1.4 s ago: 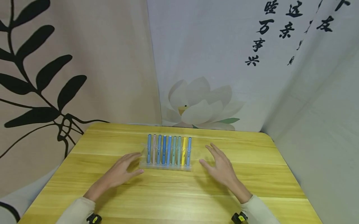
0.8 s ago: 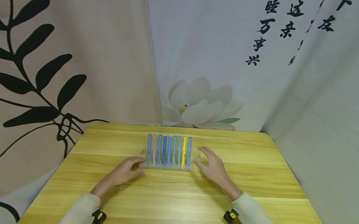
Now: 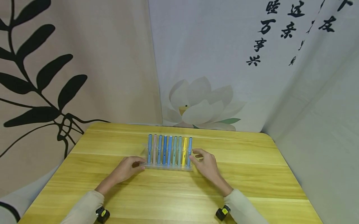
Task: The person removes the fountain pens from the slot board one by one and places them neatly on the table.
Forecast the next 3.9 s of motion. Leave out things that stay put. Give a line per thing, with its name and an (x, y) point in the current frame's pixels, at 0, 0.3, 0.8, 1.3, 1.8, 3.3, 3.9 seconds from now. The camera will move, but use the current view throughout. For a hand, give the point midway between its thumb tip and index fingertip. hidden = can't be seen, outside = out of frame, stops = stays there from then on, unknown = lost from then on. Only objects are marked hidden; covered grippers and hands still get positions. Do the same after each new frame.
blue fountain pen: (190, 152) (189, 153) (190, 153) (191, 150) (196, 149) (216, 159) (216, 164)
right hand: (187, 153) (186, 153) (186, 153) (187, 150) (192, 149) (212, 157) (212, 162)

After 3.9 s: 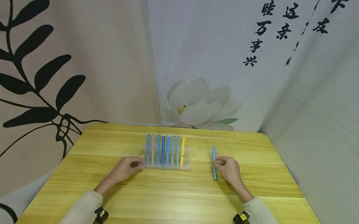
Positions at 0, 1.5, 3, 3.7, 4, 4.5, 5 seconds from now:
right hand: (210, 161) (210, 162) (186, 154) (179, 155) (178, 156) (179, 156) (180, 153)

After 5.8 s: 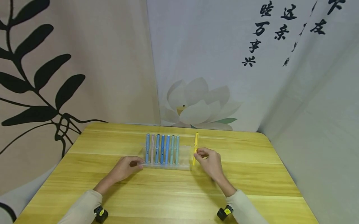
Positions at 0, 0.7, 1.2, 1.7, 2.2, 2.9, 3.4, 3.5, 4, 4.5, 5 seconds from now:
yellow fountain pen: (196, 149) (210, 151) (220, 155) (221, 159) (219, 162) (217, 165) stops
right hand: (191, 153) (206, 155) (215, 158) (217, 161) (216, 164) (215, 166) (214, 167) (214, 167) (213, 162) (205, 155) (188, 154)

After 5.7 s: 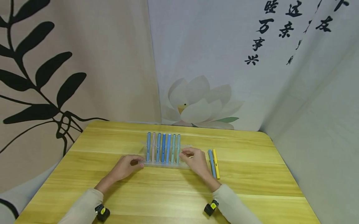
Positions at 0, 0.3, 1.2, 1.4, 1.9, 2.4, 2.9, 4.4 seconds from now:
teal fountain pen: (179, 149) (179, 149) (179, 149) (180, 148) (183, 146) (193, 146) (204, 147) (224, 158)
right hand: (177, 152) (174, 152) (175, 153) (175, 151) (179, 150) (189, 150) (200, 150) (220, 159)

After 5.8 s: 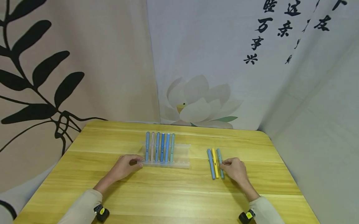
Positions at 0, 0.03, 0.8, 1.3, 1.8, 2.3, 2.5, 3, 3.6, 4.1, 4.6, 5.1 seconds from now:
pale green fountain pen: (172, 148) (172, 148) (172, 148) (172, 148) (172, 148) (172, 148) (172, 148) (172, 148) (173, 148) (174, 145) (178, 144) (188, 144)
right hand: (218, 165) (217, 165) (217, 157) (207, 149) (191, 149) (179, 151) (176, 152) (169, 152) (168, 153) (169, 150) (174, 148) (184, 148)

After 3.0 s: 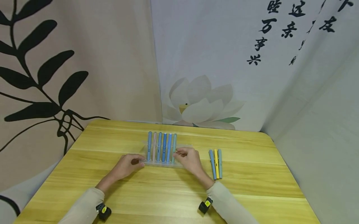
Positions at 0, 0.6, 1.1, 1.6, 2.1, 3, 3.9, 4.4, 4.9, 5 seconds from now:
pale green fountain pen: (174, 148) (175, 148) (176, 146) (180, 144) (190, 144) (212, 146) (226, 152) (227, 159) (227, 164) (227, 164)
right hand: (171, 152) (170, 153) (171, 150) (176, 148) (186, 148) (208, 150) (222, 156) (223, 161) (223, 166) (223, 166)

